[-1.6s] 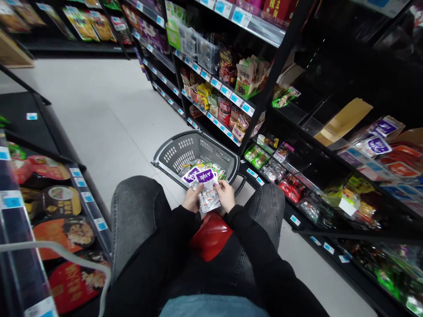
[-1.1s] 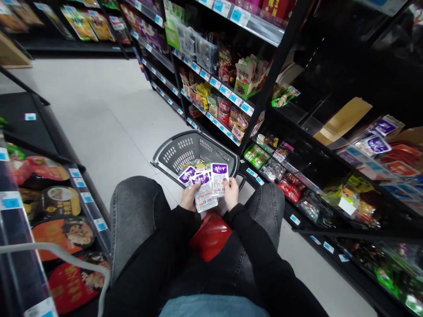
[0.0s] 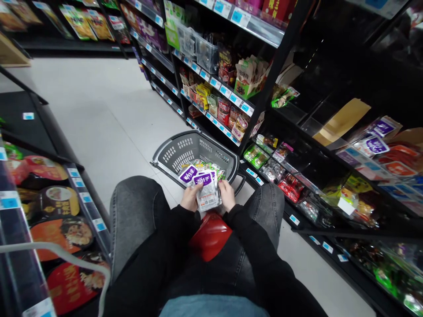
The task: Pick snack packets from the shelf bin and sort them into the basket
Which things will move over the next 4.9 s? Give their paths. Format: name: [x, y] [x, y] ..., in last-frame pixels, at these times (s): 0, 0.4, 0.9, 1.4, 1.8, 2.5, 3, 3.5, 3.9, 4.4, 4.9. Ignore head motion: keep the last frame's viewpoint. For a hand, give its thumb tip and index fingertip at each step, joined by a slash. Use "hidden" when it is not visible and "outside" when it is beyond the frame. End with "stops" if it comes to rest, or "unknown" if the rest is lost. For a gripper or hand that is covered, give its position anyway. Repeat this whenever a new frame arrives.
left hand: [205, 183]/[203, 180] [207, 185]/[206, 181] [210, 187]/[208, 178] [208, 186]/[206, 181] [207, 186]/[206, 181] [206, 182]/[207, 181] [203, 181]/[204, 180] [208, 184]/[208, 182] [215, 197]/[210, 184] [207, 185]/[203, 181] [205, 184]/[202, 180]
right hand: [217, 183]/[216, 185] [214, 183]/[215, 183] [219, 181]/[217, 180] [233, 177]/[233, 178] [228, 179]/[227, 181] [217, 183]/[220, 182] [230, 179]/[231, 178] unknown

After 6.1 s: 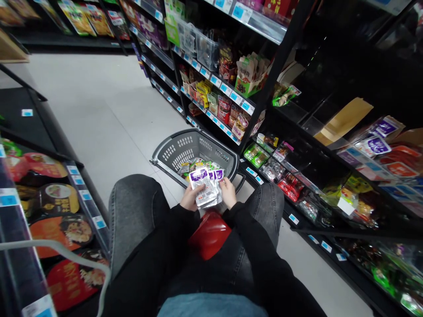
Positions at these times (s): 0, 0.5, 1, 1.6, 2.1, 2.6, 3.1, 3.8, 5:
left hand: [207, 185]/[204, 179] [210, 186]/[206, 181] [209, 187]/[204, 179] [209, 189]/[207, 178] [208, 186]/[197, 169] [204, 182]/[186, 169] unknown
right hand: [221, 182]/[218, 182] [209, 188]/[215, 180] [222, 181]/[224, 177] [213, 186]/[214, 178] [230, 177]/[232, 177] [220, 181]/[218, 180] [210, 186]/[214, 175] [216, 185]/[217, 184] [229, 177]/[233, 176]

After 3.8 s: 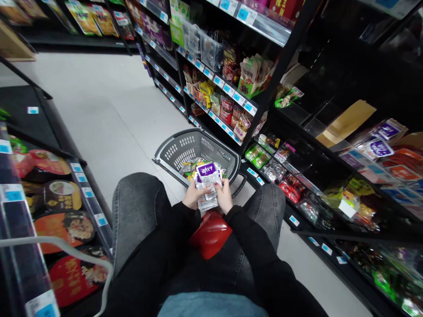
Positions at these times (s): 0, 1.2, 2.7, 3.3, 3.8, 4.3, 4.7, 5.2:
left hand: [213, 188]/[206, 178] [211, 188]/[206, 177] [206, 182]/[204, 180] [207, 183]/[203, 179] [203, 181]/[203, 179] [208, 182]/[207, 179] [200, 177]/[208, 172] [209, 184]/[203, 177]
right hand: [217, 184]/[219, 183] [231, 177]/[235, 177] [226, 178]/[227, 174] [213, 186]/[221, 173] [227, 180]/[225, 180] [210, 189]/[220, 176] [217, 184]/[218, 175] [231, 177]/[232, 182]

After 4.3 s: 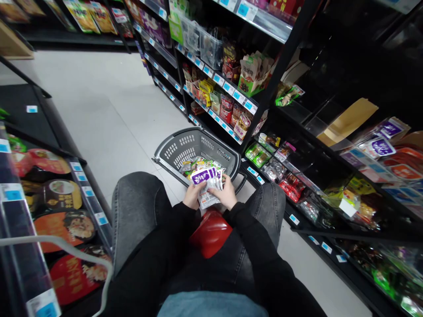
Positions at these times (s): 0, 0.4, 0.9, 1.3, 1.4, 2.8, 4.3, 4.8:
stack of purple and white snack packets: [207, 187] [209, 184] [208, 184] [204, 184] [205, 184] [210, 204] [210, 172] [241, 157]
left hand: [208, 181]/[206, 178] [200, 177]/[208, 171] [208, 183]/[202, 176] [207, 184]/[202, 176] [208, 184]/[203, 175] [211, 200]/[206, 186] [222, 175]/[186, 138] [256, 167]/[223, 131]
right hand: [210, 188]/[220, 175] [217, 183]/[217, 174] [231, 177]/[232, 181] [208, 191]/[207, 192] [211, 187]/[212, 186] [227, 196]/[220, 199] [233, 181]/[237, 170] [271, 157]/[256, 157]

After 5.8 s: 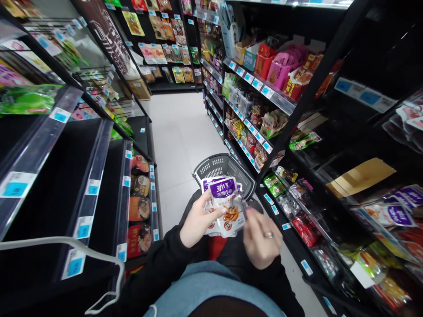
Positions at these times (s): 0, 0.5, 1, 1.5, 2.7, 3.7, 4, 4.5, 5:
stack of purple and white snack packets: [223, 206] [226, 210] [230, 212] [231, 215] [227, 214] [229, 214] [230, 214] [229, 212] [228, 208]
left hand: [228, 208]/[224, 190] [224, 212]/[222, 195] [229, 215]/[227, 195] [232, 219]/[233, 200] [225, 215]/[236, 204] [232, 214]/[235, 205] [238, 216]/[240, 204] [229, 204]/[235, 198] [228, 200]/[230, 195]
right hand: [248, 220]/[245, 210] [243, 212]/[251, 198] [251, 213]/[248, 206] [237, 219]/[241, 201] [251, 214]/[251, 215] [251, 214]/[244, 216] [239, 220]/[254, 202] [252, 213]/[252, 208] [258, 213]/[260, 212]

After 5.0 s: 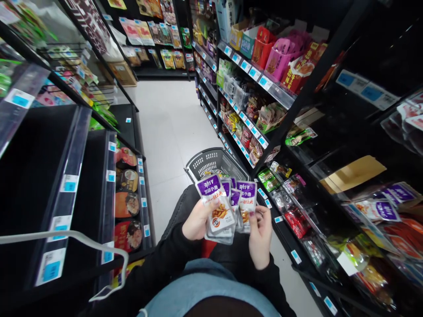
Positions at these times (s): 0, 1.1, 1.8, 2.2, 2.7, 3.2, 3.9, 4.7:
stack of purple and white snack packets: [221, 208] [219, 214] [221, 213] [226, 214] [219, 211] [220, 213] [192, 199] [211, 211]
left hand: [221, 200]/[224, 194] [227, 205]/[222, 197] [230, 208]/[224, 194] [218, 199]/[225, 193] [223, 200]/[218, 187] [224, 206]/[218, 192] [190, 189]/[186, 185] [211, 199]/[209, 193]
right hand: [253, 213]/[255, 210] [264, 209]/[263, 210] [232, 220]/[242, 209] [239, 214]/[240, 216] [258, 211]/[258, 208] [228, 218]/[233, 210] [238, 193]/[240, 192] [227, 207]/[226, 213]

